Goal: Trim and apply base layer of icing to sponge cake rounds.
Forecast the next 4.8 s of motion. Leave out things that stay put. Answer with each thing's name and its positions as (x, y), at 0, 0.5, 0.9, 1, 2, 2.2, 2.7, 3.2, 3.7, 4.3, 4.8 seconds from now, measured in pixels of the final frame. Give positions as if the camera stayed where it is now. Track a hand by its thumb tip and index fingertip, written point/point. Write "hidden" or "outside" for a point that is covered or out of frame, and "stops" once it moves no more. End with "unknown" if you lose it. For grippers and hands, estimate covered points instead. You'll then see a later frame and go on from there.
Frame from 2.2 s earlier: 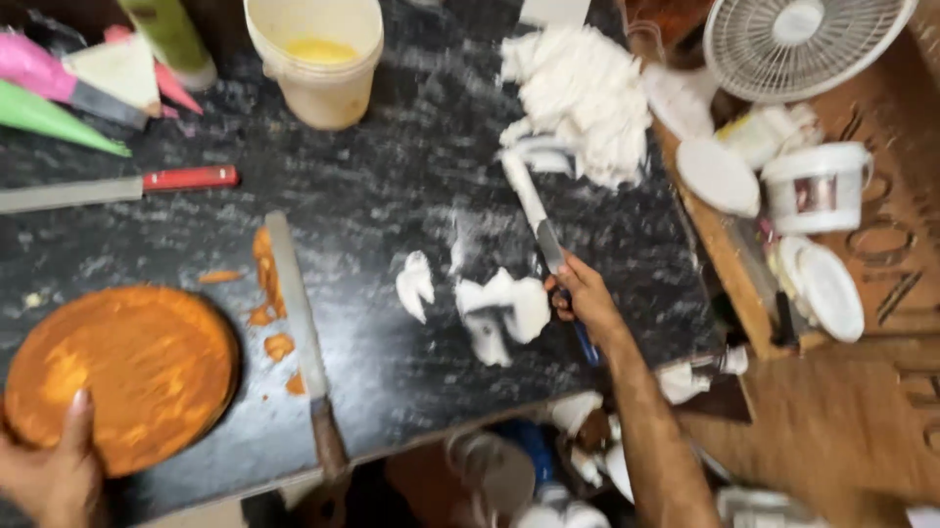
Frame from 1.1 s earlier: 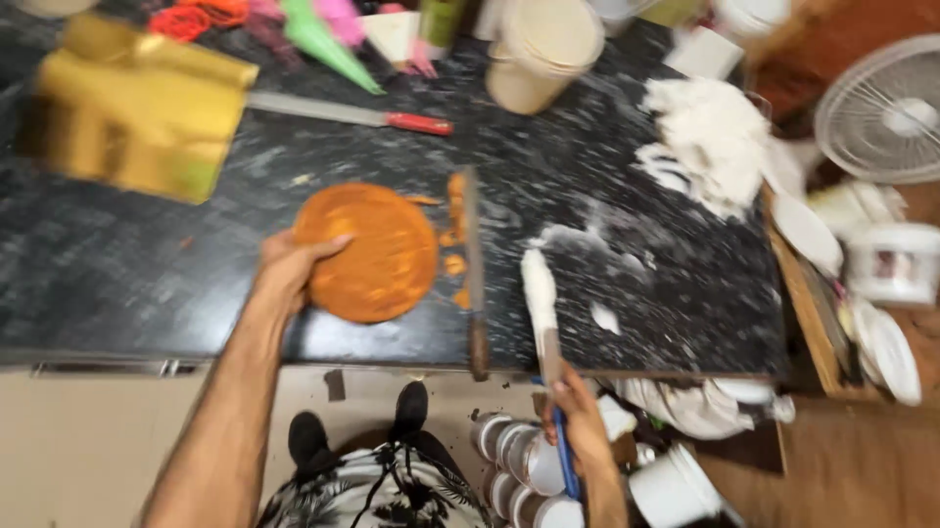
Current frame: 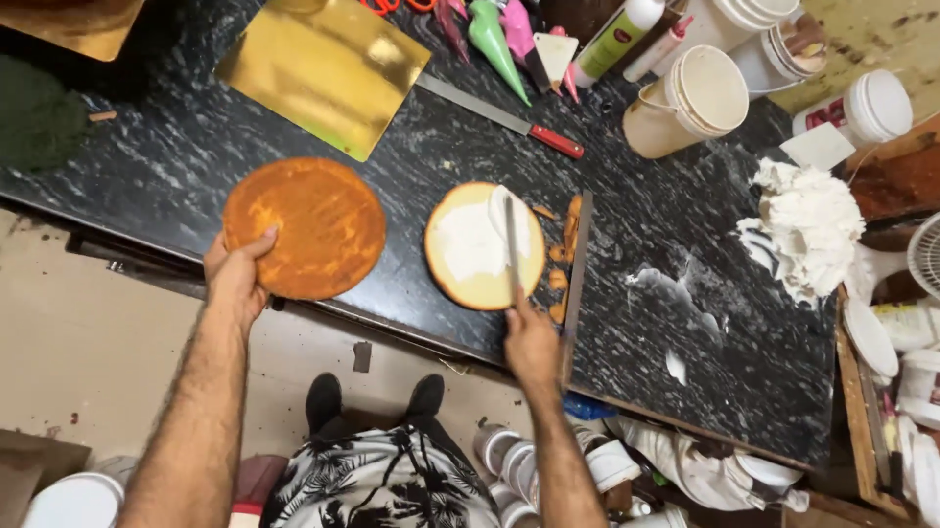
browned top sponge cake layer: (304, 229) (301, 230) (299, 224) (300, 226) (299, 228) (300, 226) (304, 234) (310, 241) (473, 297) (492, 259) (496, 243)
blue-handled palette knife: (515, 282) (534, 310) (497, 365) (516, 366) (511, 340) (540, 303) (490, 387) (500, 378) (662, 356) stops
left hand: (271, 235)/(254, 219) (271, 232)/(254, 213) (271, 228)/(254, 207) (270, 229)/(253, 207) (268, 233)/(253, 214) (271, 233)/(256, 210) (277, 236)/(261, 215) (277, 243)/(264, 212) (425, 304)/(422, 252) (418, 225)/(393, 206) (388, 219)/(378, 209)
right hand: (514, 313)/(521, 286) (528, 343)/(535, 317) (504, 413)/(507, 379) (529, 409)/(530, 376) (520, 388)/(520, 357) (533, 338)/(544, 312) (509, 420)/(511, 390) (535, 422)/(530, 395) (595, 312)/(591, 287) (514, 238)/(542, 211) (472, 236)/(499, 205)

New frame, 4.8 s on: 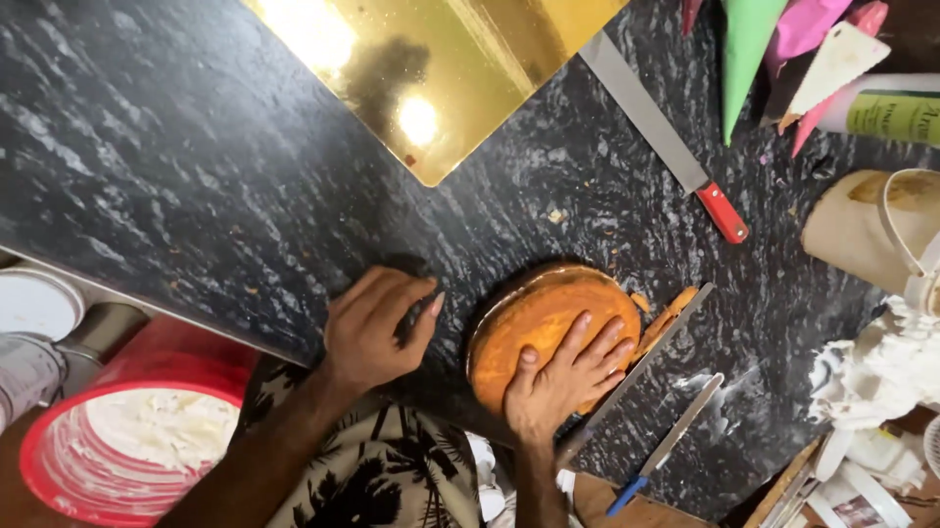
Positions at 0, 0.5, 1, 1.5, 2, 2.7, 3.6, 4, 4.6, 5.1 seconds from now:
browned top sponge cake layer: (554, 346) (554, 346) (519, 379) (469, 375) (494, 388) (447, 375) (466, 404) stops
blue-handled palette knife: (667, 443) (667, 443) (667, 443) (667, 443) (667, 443) (667, 443) (624, 512) outside (652, 502) outside
square gold cake board: (433, 59) (433, 59) (433, 59) (433, 59) (433, 59) (433, 59) (459, 206) (466, 246) (627, 514) (616, 509)
left hand: (435, 299)/(428, 283) (444, 295)/(439, 276) (453, 366)/(434, 301) (543, 419)/(569, 364) (455, 388)/(429, 334) (383, 356)/(330, 308) unknown
right hand: (531, 346)/(587, 310) (618, 351)/(641, 313) (577, 407)/(608, 375) (470, 415)/(504, 378) (548, 484)/(566, 457) (488, 378)/(539, 342) outside outside outside/(630, 503) outside/(561, 500)

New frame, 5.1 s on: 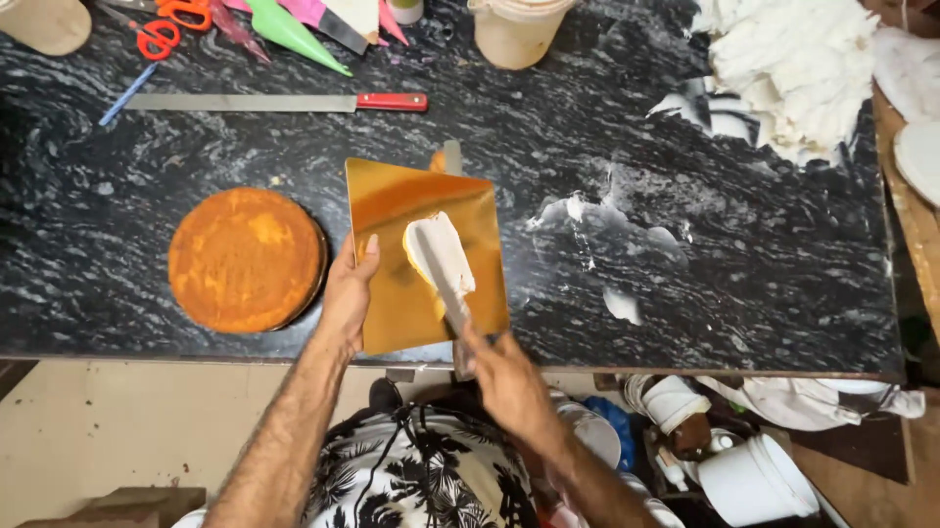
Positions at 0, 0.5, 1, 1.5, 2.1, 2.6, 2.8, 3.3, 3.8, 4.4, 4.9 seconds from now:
browned top sponge cake layer: (244, 260) (244, 260) (226, 256) (167, 245) (57, 324) (113, 295) (112, 299) (103, 296) (72, 295) (91, 305) (83, 365)
pale bottom sponge cake layer: (260, 264) (221, 263) (185, 262) (151, 261) outside hidden hidden hidden hidden (15, 346) hidden
blue-handled palette knife: (454, 305) (543, 290) (378, 285) stops
square gold cake board: (427, 255) (301, 241) outside (71, 335) (90, 312) (106, 309) (110, 304) (125, 297) (104, 297) (158, 303) (150, 346)
left hand: (373, 241)/(384, 222) (208, 264)/(208, 228) outside (1, 382)/(29, 347) outside/(39, 343) (3, 345)/(79, 315) outside (154, 279)/(119, 231) (156, 280)/(127, 237) (16, 364)/(107, 342) (32, 421)/(85, 381)
right hand: (475, 355)/(473, 316) (557, 353)/(565, 316) (282, 281)/(290, 285) (198, 252)/(228, 231) (109, 332)/(134, 256) (140, 293)/(174, 243) (171, 300)/(208, 247) (160, 323)/(212, 261) (209, 272)/(253, 231) (68, 393)/(37, 302) (69, 489)/(19, 437)

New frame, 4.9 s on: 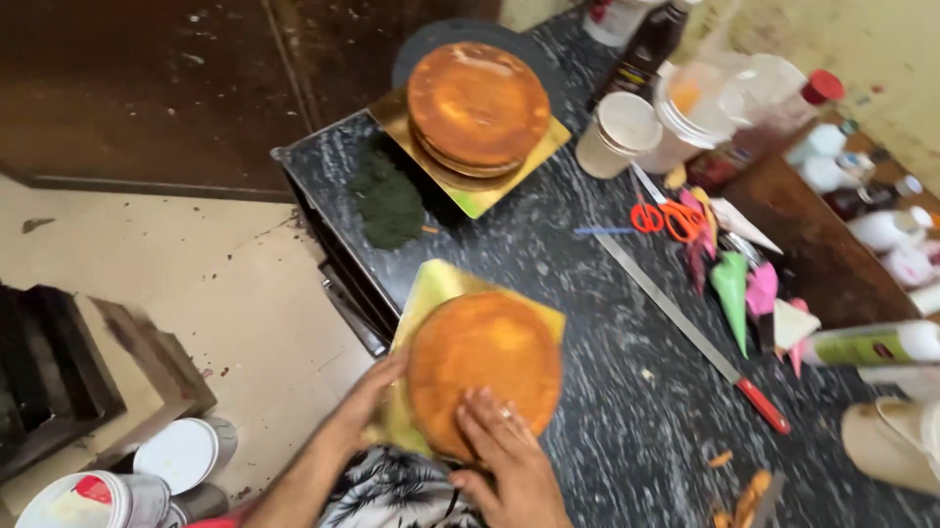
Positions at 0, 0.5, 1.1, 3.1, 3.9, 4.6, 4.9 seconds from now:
browned top sponge cake layer: (485, 374) (206, 271) (176, 191) hidden hidden (339, 148) (339, 148)
square gold cake board: (467, 367) (218, 275) (197, 209) hidden hidden (353, 173) (353, 173)
wooden-handled long knife: (715, 525) (715, 525) (715, 525) (715, 525) (715, 525) (715, 525) outside
dark green cloth: (386, 195) (386, 195) (374, 170) hidden hidden (462, 322) (476, 314)
left hand: (405, 356)/(428, 351) (132, 313)/(164, 299) (153, 219)/(186, 204) (488, 316)/(495, 305) (602, 486)/(600, 458) (512, 324)/(510, 318) (522, 310)/(511, 306)
right hand: (453, 476)/(464, 409) (389, 239)/(416, 202) (384, 208)/(380, 183) outside outside outside outside

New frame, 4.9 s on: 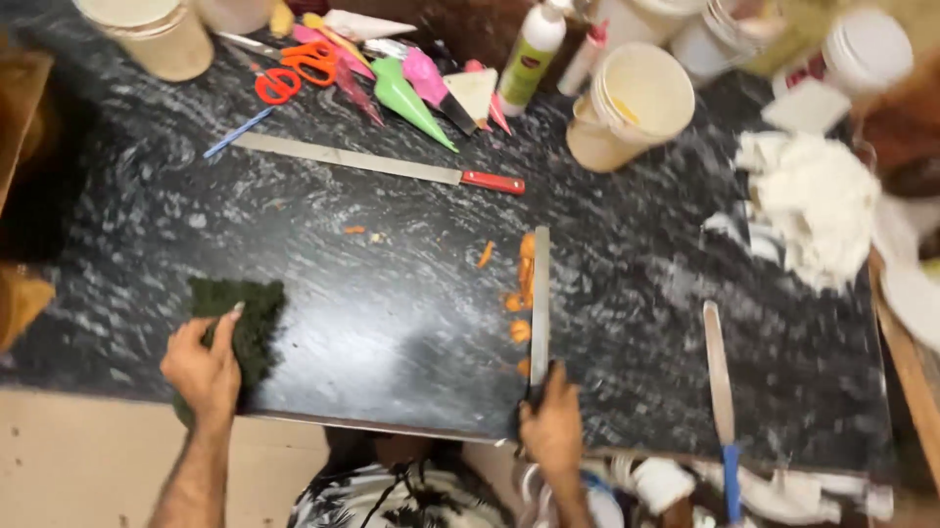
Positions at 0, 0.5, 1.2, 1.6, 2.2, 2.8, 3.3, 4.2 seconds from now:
red-handled long knife: (379, 163) (379, 163) (407, 254) (563, 397) (442, 314) (463, 311) (420, 310) hidden
wooden-handled long knife: (539, 340) (580, 336) (537, 310) stops
dark green cloth: (231, 337) (240, 336) (165, 174) (199, 102) stops
pile of cake trimmings: (521, 299) (521, 299) (521, 299) (521, 299) (416, 298) (417, 305) (356, 267) hidden
left hand: (227, 315)/(215, 319) (238, 346)/(225, 294) (54, 110)/(86, 107) (130, 167)/(119, 160) outside (70, 453)/(81, 456) (74, 391)/(81, 409) outside
right hand: (524, 404)/(561, 367) (542, 343)/(564, 321) (419, 278)/(422, 263) (540, 463)/(552, 456) (448, 377)/(448, 354) (474, 360)/(475, 344) (387, 360)/(398, 343) (259, 436)/(236, 421)

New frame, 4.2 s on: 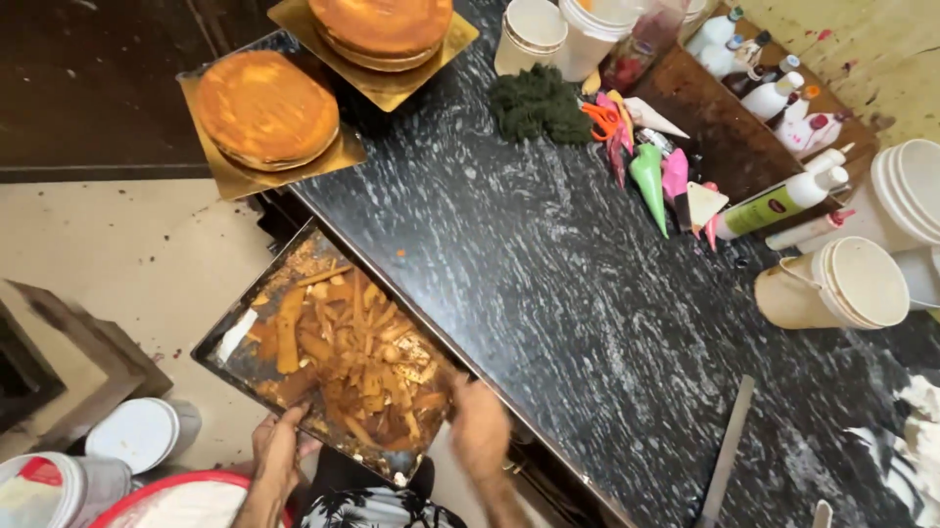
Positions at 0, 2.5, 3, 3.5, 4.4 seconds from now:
red-handled long knife: hidden hidden (533, 360) (511, 289) (571, 250)
dark green cloth: (540, 106) (579, 241) (472, 398) (451, 280) (425, 347)
left hand: (300, 406)/(303, 401) (621, 255)/(623, 229) (481, 385)/(489, 378) (475, 267)/(463, 253) (415, 330)/(436, 331)

